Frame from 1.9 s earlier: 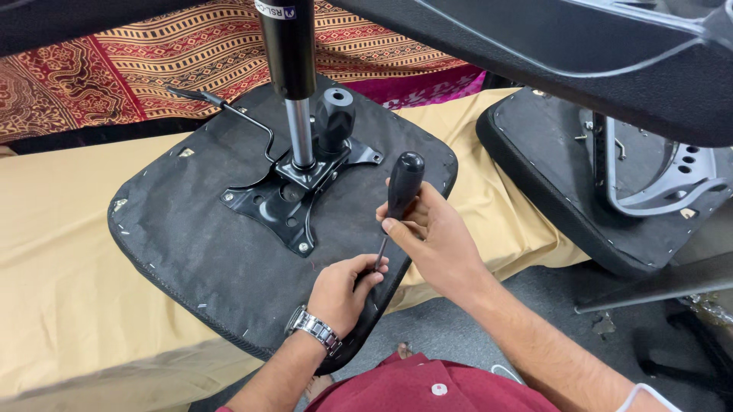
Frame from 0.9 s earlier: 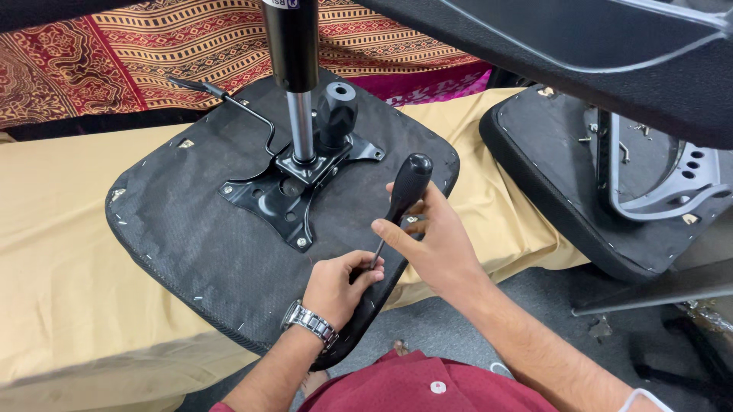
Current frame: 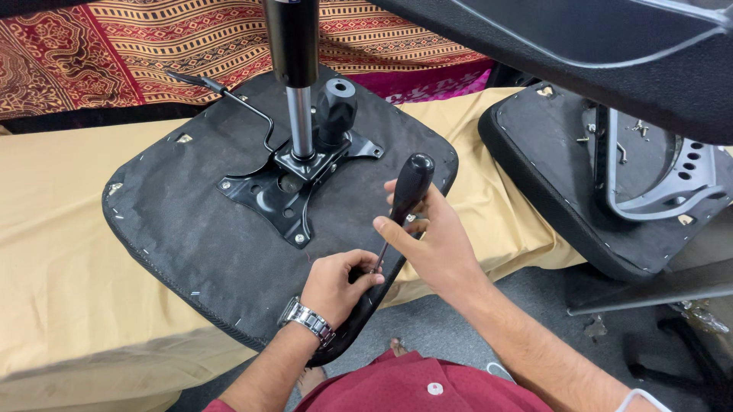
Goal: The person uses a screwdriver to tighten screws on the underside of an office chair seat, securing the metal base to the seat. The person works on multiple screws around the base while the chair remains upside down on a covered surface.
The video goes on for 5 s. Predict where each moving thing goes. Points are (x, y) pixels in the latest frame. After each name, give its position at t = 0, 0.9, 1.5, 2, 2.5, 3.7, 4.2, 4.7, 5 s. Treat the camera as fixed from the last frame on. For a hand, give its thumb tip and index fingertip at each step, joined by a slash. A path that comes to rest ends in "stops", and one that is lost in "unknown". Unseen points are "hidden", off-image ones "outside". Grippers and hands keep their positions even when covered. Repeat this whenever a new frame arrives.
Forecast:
right hand: (381, 224)/(391, 190) (375, 238)/(386, 209) (379, 229)/(379, 203) (389, 221)/(395, 188) (379, 236)/(385, 210) (393, 227)/(393, 190) (383, 220)/(393, 190) (373, 235)/(385, 202) (380, 228)/(384, 190)

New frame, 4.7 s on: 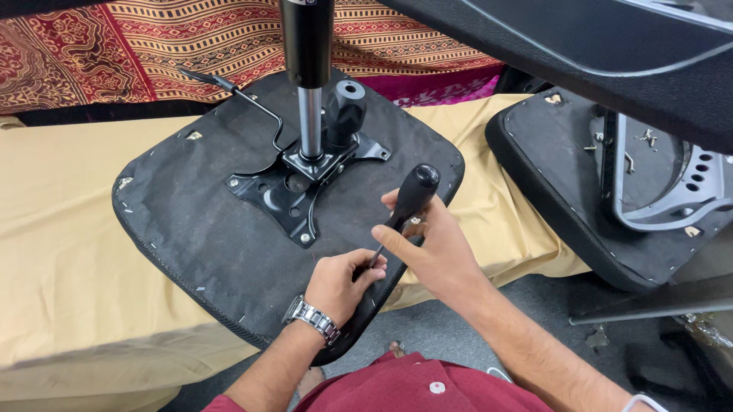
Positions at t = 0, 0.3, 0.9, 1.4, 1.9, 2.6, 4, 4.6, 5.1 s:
black-handled screwdriver: (404, 212) (405, 208) (408, 214) (399, 220) (388, 225) (397, 217) (402, 213) (404, 211) (402, 219)
left hand: (383, 270)/(380, 259) (380, 271)/(386, 258) (385, 273)/(381, 258) (382, 269)/(378, 257) (379, 269)/(372, 257) (383, 269)/(381, 253) (382, 272)/(386, 242) (384, 269)/(390, 244) (389, 271)/(386, 252)
right hand: (379, 235)/(391, 202) (386, 229)/(391, 191) (381, 235)/(388, 209) (374, 242)/(382, 210) (376, 246)/(379, 195) (385, 235)/(388, 184) (387, 230)/(396, 180) (389, 230)/(398, 177) (388, 238)/(395, 187)

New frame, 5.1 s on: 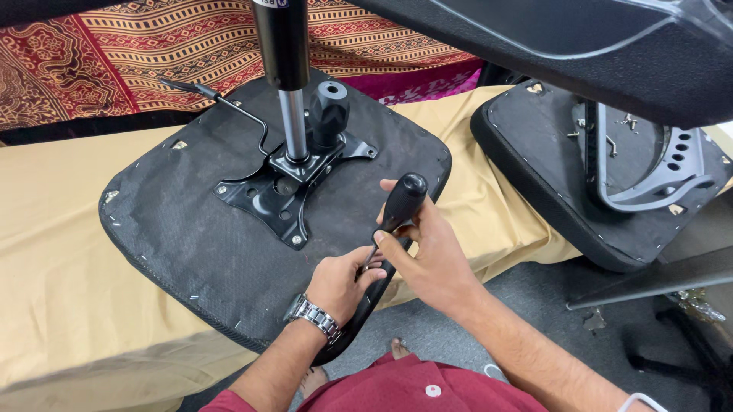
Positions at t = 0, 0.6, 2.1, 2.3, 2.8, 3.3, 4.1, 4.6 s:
black-handled screwdriver: (393, 217) (400, 215) (409, 225) (410, 218) (412, 219) (407, 223) (402, 214) (403, 212)
right hand: (380, 238)/(384, 187) (386, 234)/(394, 183) (386, 238)/(388, 216) (393, 237)/(396, 197) (395, 235)/(396, 196) (383, 238)/(387, 214) (381, 239)/(393, 200) (392, 230)/(399, 188)

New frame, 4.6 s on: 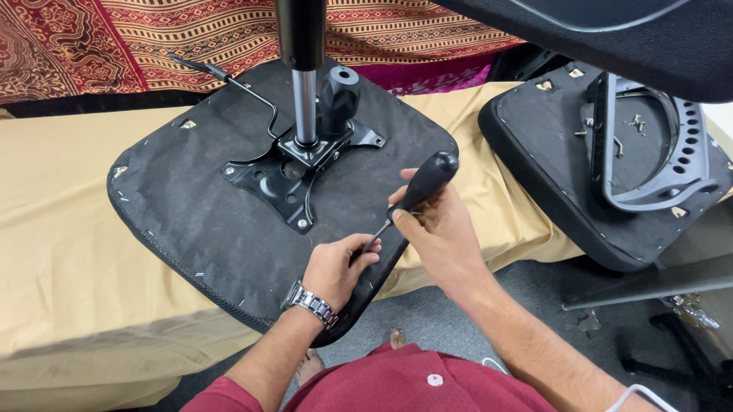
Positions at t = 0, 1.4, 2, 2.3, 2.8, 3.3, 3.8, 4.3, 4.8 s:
black-handled screwdriver: (409, 199) (445, 212) (448, 201) (451, 199) (454, 191) (450, 173) (434, 162) (455, 144) (443, 134)
metal bolt with black cap: hidden hidden (411, 199) (412, 197) (415, 191) (420, 181) (418, 180) (631, 148) (631, 148)
left hand: (376, 255)/(375, 239) (402, 199)/(403, 202) (410, 190)/(409, 192) (411, 195)/(408, 196) (419, 198)/(411, 188) (431, 189)/(405, 175) (430, 190)/(406, 178) (419, 188)/(408, 178) (394, 195)/(392, 185)
right hand: (397, 217)/(405, 176) (415, 204)/(415, 212) (422, 192)/(420, 197) (424, 185)/(427, 198) (430, 175)/(429, 184) (428, 171)/(429, 182) (419, 168)/(424, 177) (431, 139)/(440, 144) (442, 104)/(430, 135)

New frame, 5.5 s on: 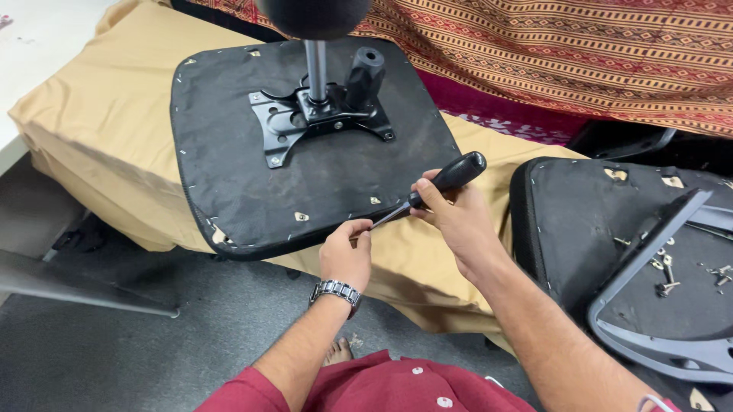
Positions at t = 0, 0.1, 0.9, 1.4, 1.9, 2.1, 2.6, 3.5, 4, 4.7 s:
black-handled screwdriver: (429, 191) (425, 191) (409, 199) (383, 209) (389, 195) (390, 192) (379, 202) (391, 196) (392, 186) (400, 193)
left hand: (365, 232)/(367, 224) (369, 234)/(368, 222) (370, 240)/(371, 228) (378, 238)/(366, 229) (378, 240)/(375, 235) (376, 239)/(371, 234) (379, 240)/(370, 234) (376, 241)/(372, 229) (384, 236)/(378, 229) (378, 245)/(372, 235)
right hand: (423, 183)/(422, 182) (419, 183)/(421, 179) (397, 203)/(404, 193) (372, 227)/(376, 210) (380, 213)/(383, 197) (377, 206)/(382, 191) (372, 220)/(368, 197) (377, 210)/(390, 182) (381, 201)/(393, 179) (380, 206)/(394, 189)

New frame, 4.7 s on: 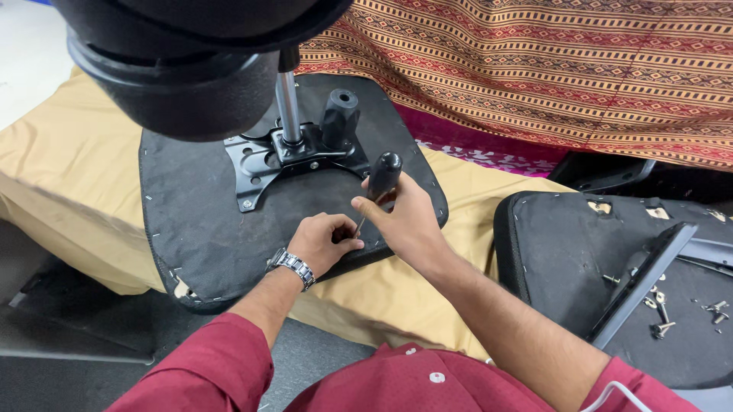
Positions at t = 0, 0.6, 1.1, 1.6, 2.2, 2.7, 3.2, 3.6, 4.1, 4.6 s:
black-handled screwdriver: (376, 190) (370, 181) (373, 184) (378, 189) (370, 184) (369, 182) (375, 178) (373, 168) (384, 178) (378, 193)
small metal screw: (354, 239) (354, 238) (354, 238) (353, 236) (353, 238) (351, 238) (346, 233) (346, 223) (349, 230) hidden
left hand: (360, 244)/(354, 234) (359, 245)/(359, 232) (359, 244)/(359, 231) (360, 242)/(357, 230) (360, 244)/(355, 233) (359, 245)/(354, 233) (353, 238)/(351, 225) (355, 227)/(352, 215) (359, 234)/(351, 223) (359, 245)/(351, 235)
right hand: (356, 204)/(370, 186) (361, 196)/(371, 172) (364, 197)/(368, 177) (361, 203)/(370, 178) (359, 198)/(375, 177) (358, 192)/(370, 169) (366, 191)/(370, 157) (364, 180)/(367, 149) (367, 195)/(378, 163) (367, 212)/(371, 175)

